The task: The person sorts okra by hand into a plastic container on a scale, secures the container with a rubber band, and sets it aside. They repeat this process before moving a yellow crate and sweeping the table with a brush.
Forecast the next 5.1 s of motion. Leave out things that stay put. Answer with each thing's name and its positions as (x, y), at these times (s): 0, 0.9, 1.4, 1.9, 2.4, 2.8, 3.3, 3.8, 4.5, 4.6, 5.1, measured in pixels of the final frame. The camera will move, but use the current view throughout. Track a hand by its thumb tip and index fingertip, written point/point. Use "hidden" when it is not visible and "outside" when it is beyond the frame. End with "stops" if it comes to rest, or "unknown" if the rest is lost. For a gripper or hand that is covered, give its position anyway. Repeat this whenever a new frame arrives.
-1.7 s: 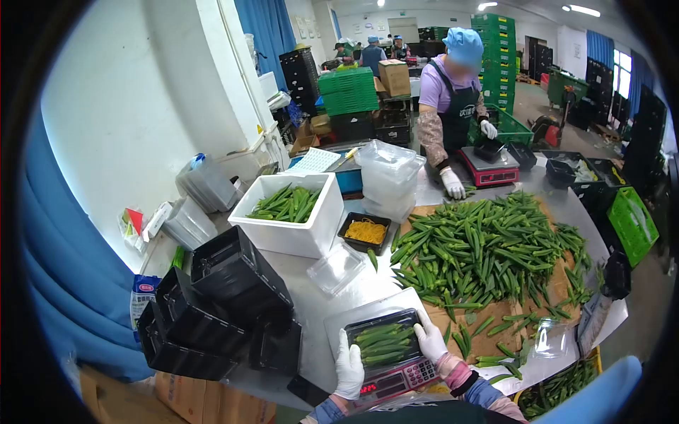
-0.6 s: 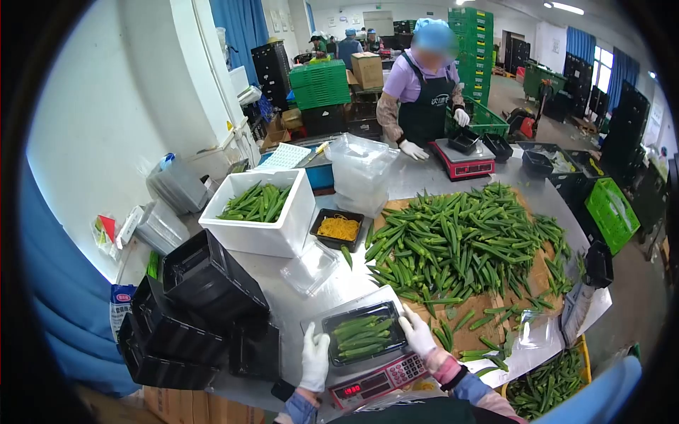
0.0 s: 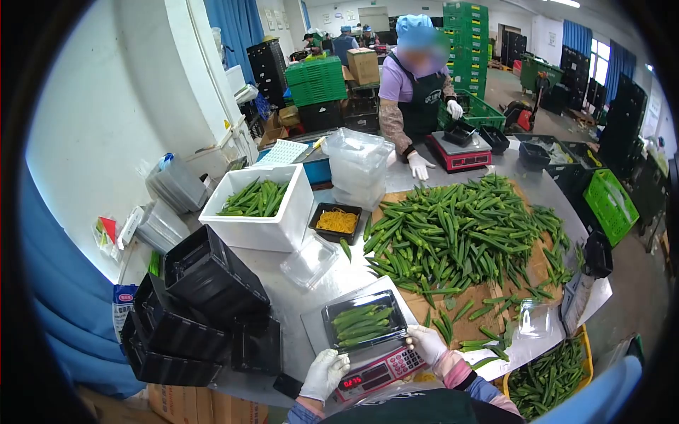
left hand: (333, 354)/(333, 353) (329, 346)/(329, 347) (328, 353)/(329, 349) (329, 352)/(333, 349) (326, 314)/(330, 308) (324, 313)/(330, 313) (348, 329)/(331, 307) (353, 330)/(330, 308) (330, 357)/(330, 348) stops
right hand: (408, 329)/(404, 329) (404, 332)/(399, 327) (405, 332)/(400, 329) (411, 336)/(407, 333) (391, 298)/(388, 290) (393, 297)/(386, 293) (391, 295)/(386, 292) (389, 295)/(385, 293) (408, 334)/(404, 331) stops

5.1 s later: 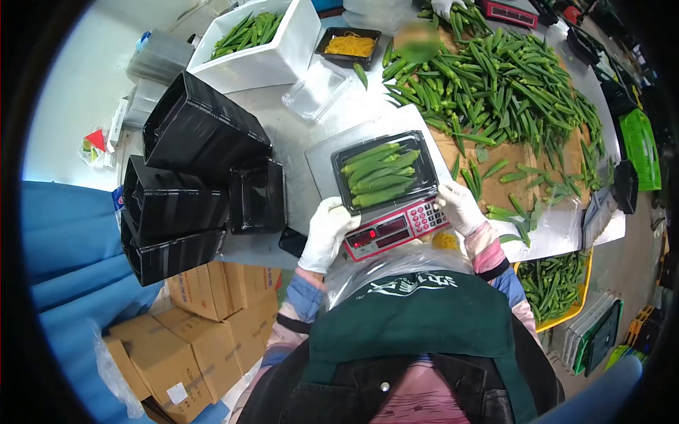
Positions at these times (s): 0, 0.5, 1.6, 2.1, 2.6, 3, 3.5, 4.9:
black lidded container of okra: (384, 175) (380, 174) (367, 183) (340, 165) (412, 200) (397, 205) (437, 230) (440, 41)
yellow rubber band: hidden hidden hidden (465, 225) (476, 217) (491, 207) (526, 179) hidden
left hand: (344, 211)/(344, 197) (360, 165)/(348, 140) (358, 189)/(354, 186) (327, 190)/(348, 177) (407, 230)/(425, 194) (397, 228)/(412, 190) (459, 244)/(458, 194) (283, 136)/(267, 124)
right hand: (440, 186)/(433, 183) (414, 175)/(417, 145) (457, 241)/(461, 237) (460, 240)/(464, 239) (450, 201)/(447, 187) (474, 175)/(460, 178) (540, 168)/(522, 175) (444, 51)/(439, 55)

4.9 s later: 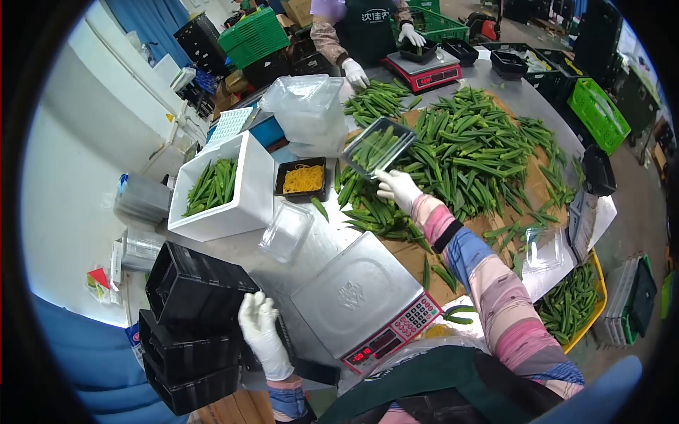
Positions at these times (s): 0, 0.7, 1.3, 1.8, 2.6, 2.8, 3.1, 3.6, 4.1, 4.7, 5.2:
empty black plastic tray: (265, 341) (265, 341) (265, 341) (265, 341) (264, 337) (262, 336) (253, 336) (343, 301) stops
bunch of green okra pods: hidden hidden hidden hidden hidden hidden hidden hidden hidden (478, 315) (455, 325)
left hand: (263, 307)/(249, 296) (175, 293)/(170, 290) (232, 312)/(213, 299) (233, 350)/(221, 343) (273, 341)/(274, 341) (269, 339)/(272, 342) (261, 343)/(262, 347) (355, 338)/(349, 332) (451, 326)/(457, 317) (478, 309)/(479, 301) (467, 317)/(466, 313)
right hand: (377, 173)/(376, 174) (505, 297)/(499, 296) (533, 262)/(527, 266) (545, 264)/(540, 261) (552, 277)/(546, 273) (546, 277)/(541, 274) (544, 281)/(539, 277) (528, 288)/(525, 286) (494, 295)/(491, 287) (490, 310)/(484, 308) (491, 292)/(487, 295)

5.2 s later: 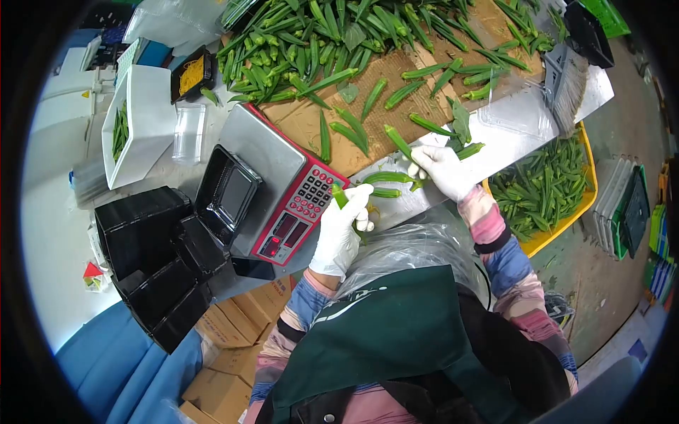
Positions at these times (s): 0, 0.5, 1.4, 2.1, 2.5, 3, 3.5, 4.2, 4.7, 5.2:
bunch of green okra pods: (348, 209) (364, 202) (356, 202) (348, 205) (328, 202) (314, 218) (315, 221) (326, 206) (319, 216) (307, 214)
green okra pod: (400, 143) (367, 196) hidden hidden hidden hidden hidden hidden hidden hidden
slender green okra pod: (430, 174) (430, 174) (430, 174) (445, 172) hidden hidden hidden hidden hidden hidden
plump green okra pod: (403, 94) (403, 94) (403, 94) (403, 94) (403, 94) (403, 94) (397, 96) (381, 123) (326, 211) hidden
left hand: (363, 196)/(368, 189) (374, 193)/(378, 188) (370, 195)/(375, 185) (358, 195)/(363, 186) (335, 189)/(342, 180) (320, 202)/(327, 192) (318, 206)/(326, 196) (331, 191)/(338, 179) (325, 206)/(325, 192) (308, 205)/(312, 191)
right hand: (413, 157)/(408, 161) (430, 133)/(433, 123) (529, 187)/(532, 178) (460, 180)/(457, 167) (451, 195)/(454, 164) (511, 192)/(509, 176) (408, 100)/(401, 91) (388, 129)/(377, 128) (358, 144)/(365, 134) (368, 129)/(361, 133)

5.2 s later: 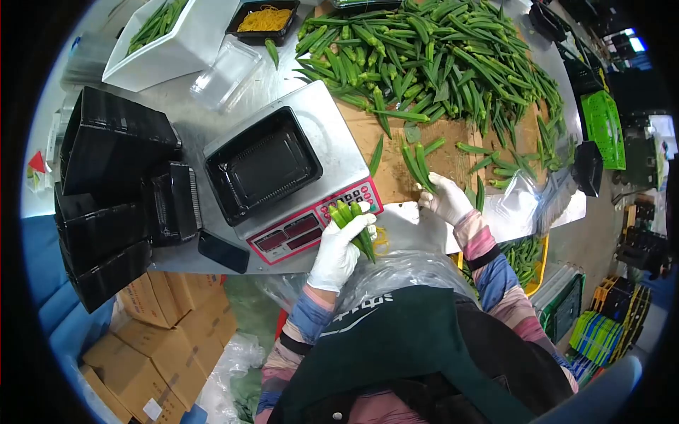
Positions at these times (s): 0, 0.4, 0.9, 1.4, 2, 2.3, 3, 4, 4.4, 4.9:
bunch of green okra pods: (353, 226) (373, 223) (377, 234) (368, 232) (373, 228) (369, 227) (375, 228) (398, 211) (396, 213) (413, 203)
pair of green okra pods: (417, 166) (433, 195) hidden hidden hidden hidden hidden hidden hidden hidden
pointed green okra pod: (376, 156) (376, 156) (376, 156) (411, 145) (440, 159) hidden hidden hidden hidden hidden
green okra pod: hidden hidden hidden hidden hidden hidden hidden (479, 100) (490, 116) (467, 134)
left hand: (362, 219)/(365, 206) (381, 217)/(383, 204) (386, 226)/(386, 213) (375, 224)/(374, 212) (381, 221)/(379, 209) (377, 221)/(376, 209) (383, 219)/(382, 209) (411, 199)/(407, 189) (409, 202)/(405, 191) (425, 192)/(417, 180)
right hand: (430, 176)/(420, 176) (453, 206)/(441, 206) (443, 193)/(440, 183) (423, 151)/(410, 156) (449, 164)/(431, 173) (485, 241)/(486, 244) (425, 123)/(424, 118) (472, 114)/(487, 101) (496, 133)/(485, 130) (479, 156)/(463, 155)

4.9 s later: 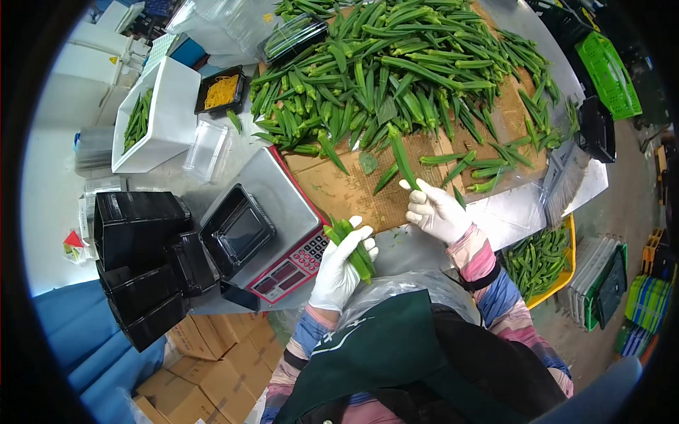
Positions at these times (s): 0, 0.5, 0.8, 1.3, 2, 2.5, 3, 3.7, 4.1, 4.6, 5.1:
bunch of green okra pods: (350, 247) (356, 243) (360, 239) (348, 233) (355, 226) (342, 219) (336, 222) (351, 224) (351, 224) (352, 227) (348, 223)
green okra pod: (402, 157) (420, 161) (411, 169) hidden hidden hidden hidden hidden hidden hidden hidden
large green okra pod: hidden hidden (417, 67) (416, 66) (444, 110) (338, 219) (333, 222) (347, 226) (347, 225) hidden hidden
long green okra pod: hidden hidden hidden hidden hidden hidden (421, 110) (398, 179) (405, 175) (349, 221) (345, 217)
left hand: (356, 236)/(356, 221) (363, 232)/(362, 219) (361, 227)/(365, 216) (359, 222)/(362, 211) (366, 215)/(371, 204) (348, 207)/(354, 191) (344, 211)/(351, 198) (361, 215)/(366, 199) (363, 216)/(366, 200) (361, 215)/(369, 200) (357, 214)/(367, 201)
right hand: (422, 177)/(404, 181) (431, 179)/(419, 184) (419, 196)/(408, 203) (434, 93)/(440, 76) (464, 147)/(444, 152) (382, 211)/(386, 197) (436, 128)/(440, 125) (432, 199)/(410, 208) (434, 197)/(428, 217) (388, 220)/(399, 222) (448, 108)/(450, 105)

